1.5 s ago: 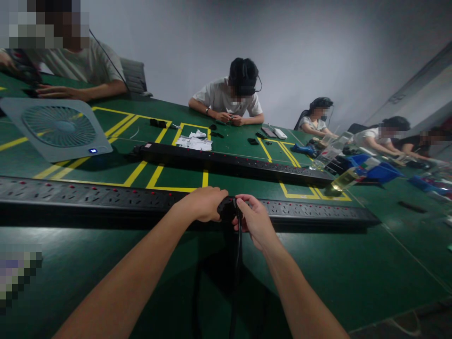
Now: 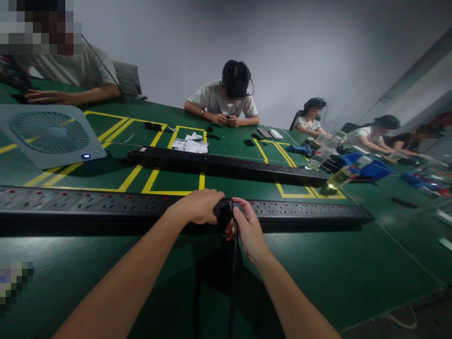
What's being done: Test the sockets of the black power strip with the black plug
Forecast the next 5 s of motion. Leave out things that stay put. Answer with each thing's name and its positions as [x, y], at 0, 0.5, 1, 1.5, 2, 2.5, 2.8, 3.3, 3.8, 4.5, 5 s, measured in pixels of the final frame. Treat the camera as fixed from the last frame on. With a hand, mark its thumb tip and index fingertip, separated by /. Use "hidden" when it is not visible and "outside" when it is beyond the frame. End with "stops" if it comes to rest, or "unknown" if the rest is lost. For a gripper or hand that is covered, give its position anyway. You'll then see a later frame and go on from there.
black plug with cord: [230, 205] [234, 206] [234, 206] [235, 206] [235, 206] [235, 206] [235, 206] [236, 205] [236, 205] [247, 197] [248, 197]
left hand: [218, 221]/[222, 206] [218, 220]/[222, 205] [225, 199]/[222, 203] [231, 197]/[218, 208] stops
right hand: [236, 208]/[233, 199] [237, 208]/[238, 201] [239, 206]/[233, 223] [239, 206]/[227, 224] [239, 207]/[228, 226] [239, 206]/[227, 225] [239, 207]/[227, 226] [240, 207]/[227, 224] [238, 206]/[226, 218] [254, 203]/[242, 214] [253, 203]/[241, 215]

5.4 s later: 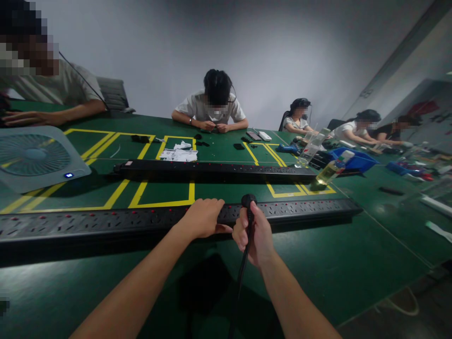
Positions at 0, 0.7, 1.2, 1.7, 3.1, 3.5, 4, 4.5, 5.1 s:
black plug with cord: [248, 202] [251, 199] [250, 200] [250, 199] [232, 206] [228, 209] [227, 209] [225, 211] [221, 210]
left hand: [231, 227]/[224, 209] [230, 227]/[223, 210] [231, 227]/[224, 209] [229, 228]/[223, 209] [215, 229]/[215, 210] [211, 232]/[215, 212] stops
right hand: [253, 201]/[246, 222] [257, 200]/[251, 220] [256, 200]/[252, 220] [257, 200]/[252, 220] [241, 203]/[229, 221] [236, 205]/[225, 222] [235, 205]/[224, 223] [233, 206]/[221, 221] [229, 208]/[218, 226]

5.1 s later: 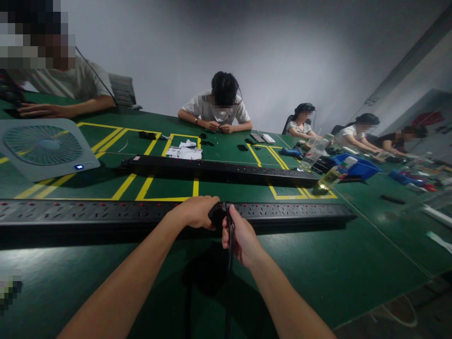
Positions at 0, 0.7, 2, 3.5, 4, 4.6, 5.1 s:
left hand: [215, 227]/[217, 210] [214, 228]/[217, 208] [214, 229]/[218, 209] [214, 228]/[218, 208] [213, 221]/[223, 198] [219, 221]/[222, 202] [220, 221]/[221, 203]
right hand: [233, 206]/[222, 223] [229, 208]/[225, 228] [228, 208]/[229, 228] [231, 189]/[231, 195] [227, 225]/[218, 230] [228, 230]/[220, 234] [228, 231]/[220, 238]

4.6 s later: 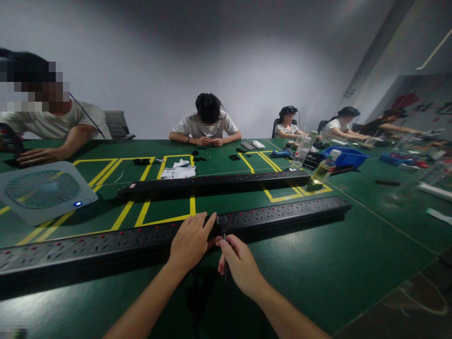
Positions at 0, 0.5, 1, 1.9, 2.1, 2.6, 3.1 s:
black plug with cord: [222, 221] [222, 220] [222, 221] [221, 221] [221, 220] [229, 204] [255, 221]
right hand: [222, 240]/[217, 245] [222, 241]/[217, 249] [222, 241]/[216, 251] [224, 223]/[218, 233] [223, 221]/[218, 231] [232, 214]/[226, 223] [262, 233]/[254, 244]

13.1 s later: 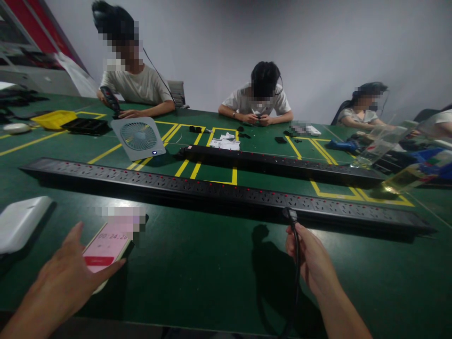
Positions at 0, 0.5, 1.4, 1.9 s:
black plug with cord: [290, 215] [292, 216] [297, 216] [286, 194]
right hand: [294, 223]/[288, 230] [296, 224]/[289, 231] [303, 223]/[292, 233] [293, 202]/[281, 208]

